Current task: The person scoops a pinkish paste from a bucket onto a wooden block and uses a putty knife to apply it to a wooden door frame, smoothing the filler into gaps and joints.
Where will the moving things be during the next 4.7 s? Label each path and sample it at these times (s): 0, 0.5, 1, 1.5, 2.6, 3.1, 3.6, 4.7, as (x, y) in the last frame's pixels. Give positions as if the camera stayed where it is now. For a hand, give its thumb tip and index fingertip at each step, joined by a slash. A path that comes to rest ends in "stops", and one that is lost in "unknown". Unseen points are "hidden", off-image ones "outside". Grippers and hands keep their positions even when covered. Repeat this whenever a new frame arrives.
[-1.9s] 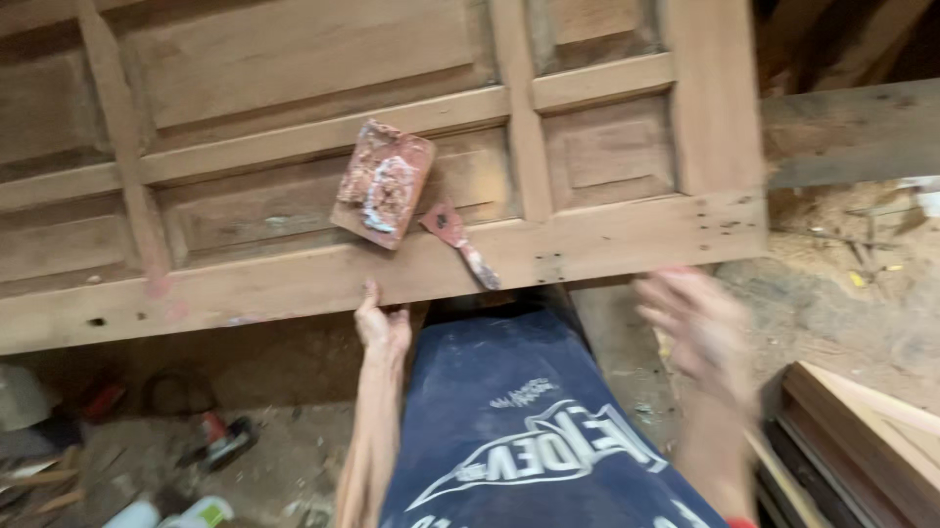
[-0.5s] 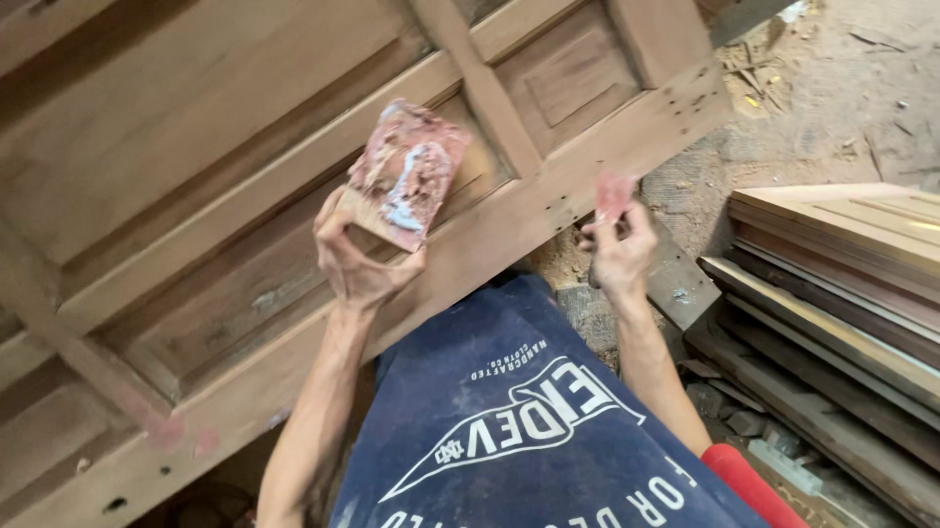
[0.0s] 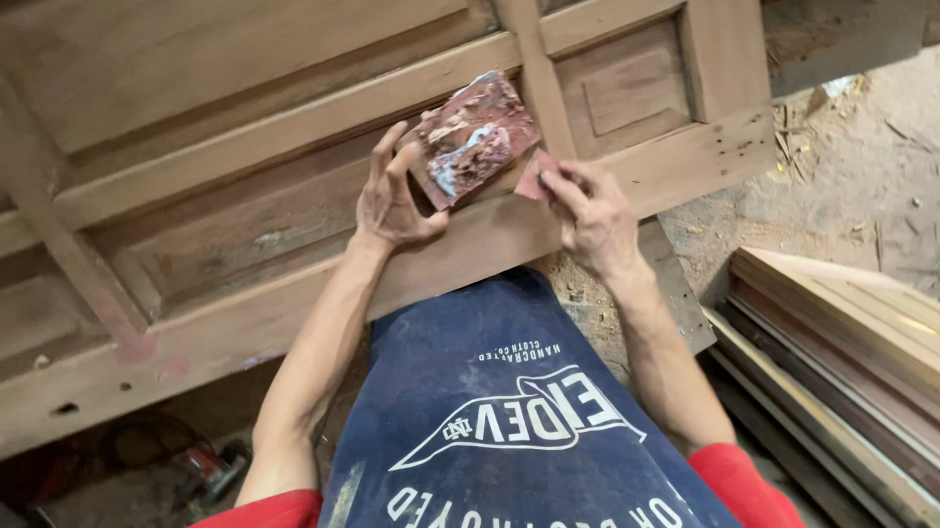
wooden block with pink filler: (470, 141) (471, 144) (464, 145) (456, 139) (471, 141) (464, 141) (451, 137) (459, 140)
putty knife: (546, 185) (533, 170) (589, 233) (580, 215) (510, 175) (611, 234) (600, 231) (598, 230)
left hand: (440, 204)/(411, 147) (435, 202)/(411, 149) (446, 195)/(422, 145) (446, 197)/(432, 145) (441, 204)/(415, 148) (445, 197)/(426, 146) stops
right hand: (552, 199)/(546, 173) (548, 198)/(524, 172) (595, 245)/(600, 216) (595, 227)/(594, 206) (530, 206)/(507, 169) (627, 248)/(630, 220) (619, 248)/(637, 221) (610, 240)/(607, 211)

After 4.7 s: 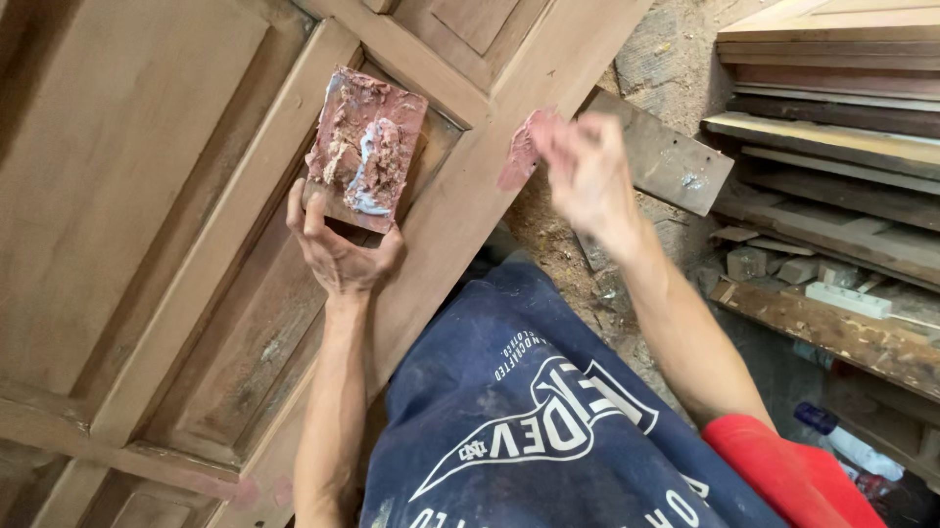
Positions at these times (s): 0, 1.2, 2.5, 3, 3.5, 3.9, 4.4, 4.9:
putty knife: (549, 141) (553, 133) (537, 168) (507, 133) (501, 134) (502, 142) (492, 144) (570, 181)
right hand: (557, 156)/(536, 131) (561, 164)/(546, 134) (525, 160)/(515, 169) (528, 150)/(506, 129) (512, 141)/(493, 130) (521, 160)/(497, 151) (495, 166)/(486, 177) (570, 203)/(573, 176)

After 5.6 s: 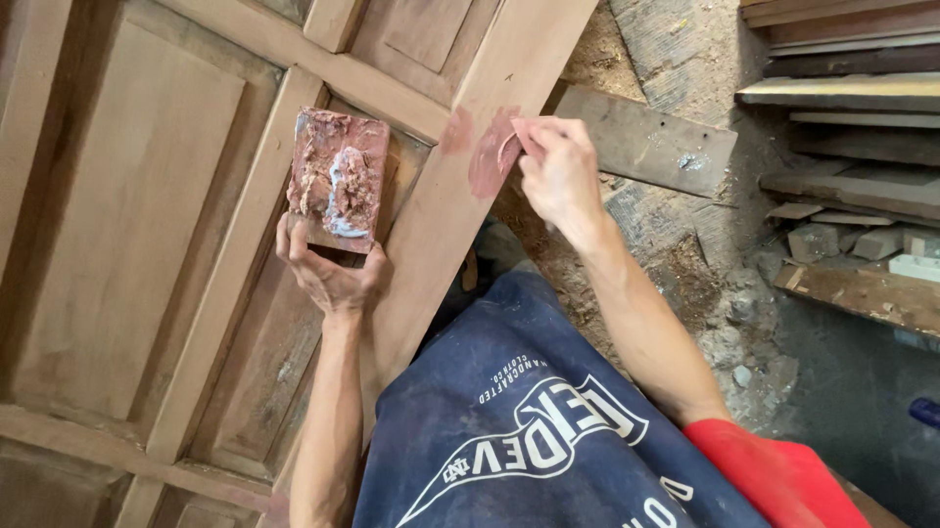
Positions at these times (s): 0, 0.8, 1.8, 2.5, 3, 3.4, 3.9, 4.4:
wooden block with pink filler: (338, 179) (335, 180) (337, 180) (341, 181) (341, 188) (341, 194) (328, 195) (318, 196)
putty knife: (529, 142) (521, 191) (508, 178) (499, 212) (509, 238) (505, 232) (487, 171) (457, 153)
left hand: (367, 245)/(304, 221) (363, 244)/(295, 224) (365, 246)/(298, 222) (367, 245)/(304, 223) (361, 245)/(301, 224) (361, 242)/(298, 227) (352, 248)/(290, 240) (356, 244)/(283, 238)
right hand: (532, 160)/(523, 130) (529, 216)/(511, 188) (518, 191)/(503, 183) (514, 237)/(496, 222) (525, 246)/(525, 237) (521, 236)/(516, 229) (503, 171)/(483, 158) (489, 144)/(448, 150)

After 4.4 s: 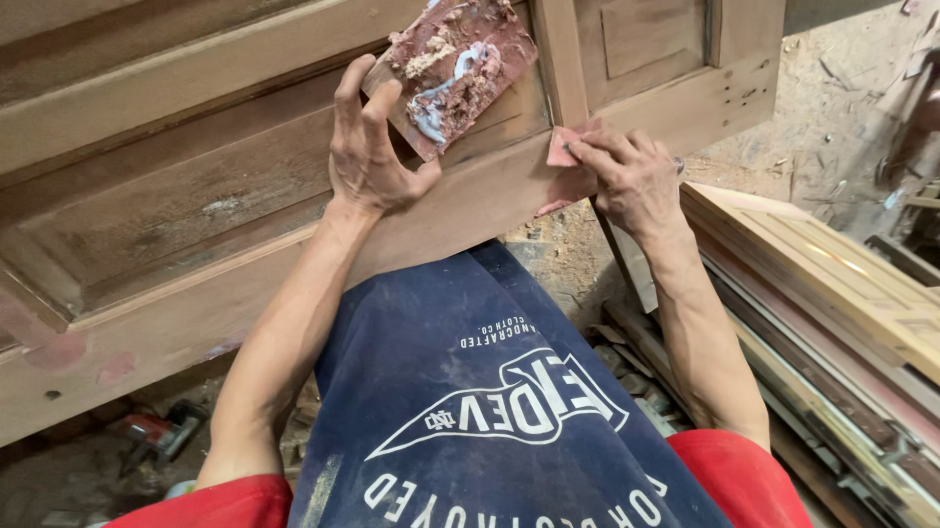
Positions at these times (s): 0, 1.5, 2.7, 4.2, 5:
putty knife: (573, 151) (619, 124) (598, 130) (555, 156) (560, 205)
right hand: (601, 168)/(573, 144) (593, 134)/(583, 134) (657, 118)/(635, 101) (609, 184)/(599, 150) (601, 221)/(612, 184)

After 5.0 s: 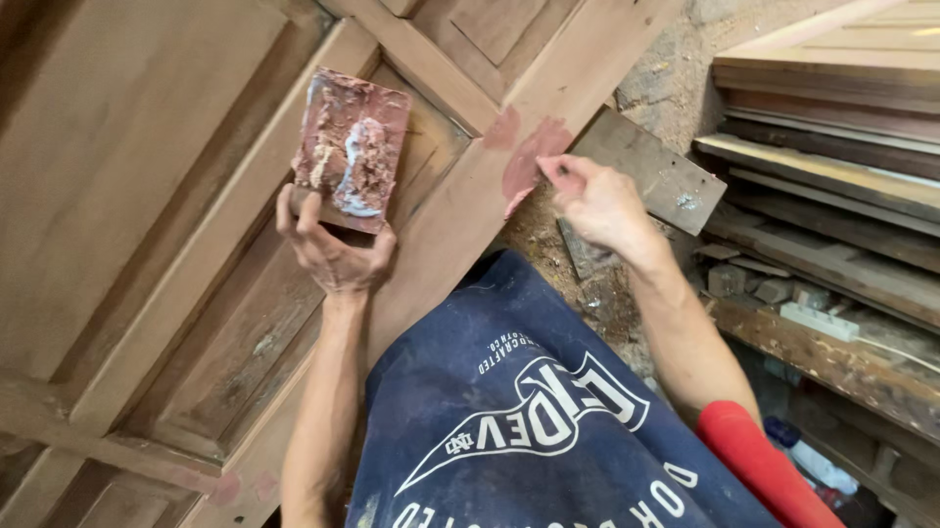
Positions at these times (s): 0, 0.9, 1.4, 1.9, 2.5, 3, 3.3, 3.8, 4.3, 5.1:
putty knife: (560, 175) (552, 218) (506, 210) (476, 205) (476, 205) (463, 199) (510, 223) (683, 276) (597, 280) (639, 276)
left hand: (375, 221)/(310, 192) (380, 225)/(318, 193) (381, 226)/(320, 194) (446, 272)/(406, 258) (471, 274)/(466, 275) (455, 257)/(449, 250) (468, 273)/(464, 268) (509, 323)/(501, 312) (491, 304)/(483, 291) (489, 296)/(483, 287)
right hand: (559, 194)/(554, 152) (596, 156)/(576, 138) (607, 198)/(607, 190) (532, 279)/(530, 273) (475, 230)/(478, 224) (465, 217)/(468, 216) (502, 221)/(498, 222) (646, 271)/(676, 255) (570, 287)/(585, 268) (629, 260)/(634, 258)

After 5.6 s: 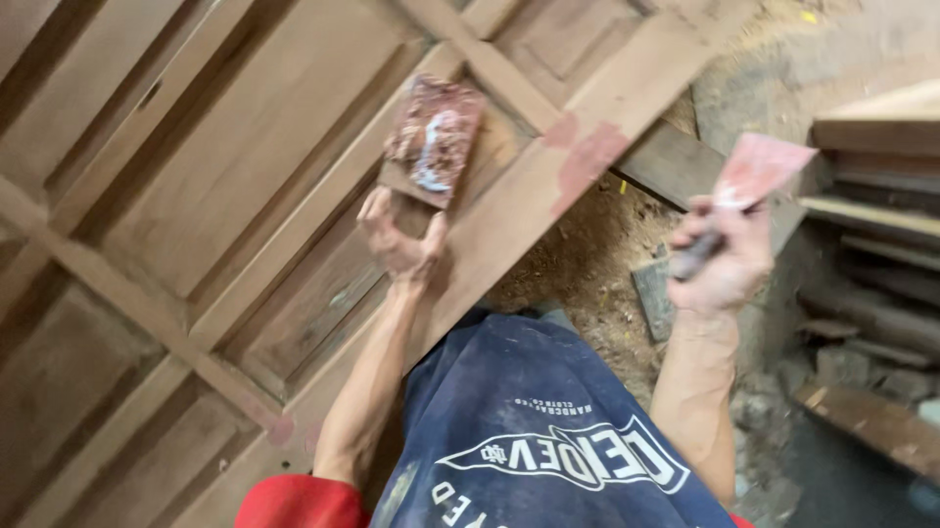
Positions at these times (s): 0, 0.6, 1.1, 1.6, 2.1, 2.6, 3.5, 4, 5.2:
wooden block with pink filler: (432, 141) (438, 138) (436, 141) (432, 143) (432, 139) (432, 140) (433, 142) (432, 143) (548, 41)
putty knife: (737, 205) (462, 190) (529, 152) (637, 109) (621, 110) (637, 90) (629, 96) (628, 99) (632, 41)
left hand: (440, 213)/(386, 187) (452, 208)/(378, 177) (455, 207)/(372, 175) (449, 209)/(369, 172) (449, 206)/(369, 168) (448, 205)/(371, 169) (449, 205)/(371, 170) (453, 204)/(373, 169) (552, 94)/(511, 65)
right hand: (724, 210)/(730, 190) (501, 198)/(466, 183) (562, 176)/(529, 153) (656, 155)/(633, 122) (635, 137)/(606, 119) (650, 115)/(613, 93) (660, 122)/(623, 101) (634, 107)/(624, 116) (624, 79)/(613, 57)

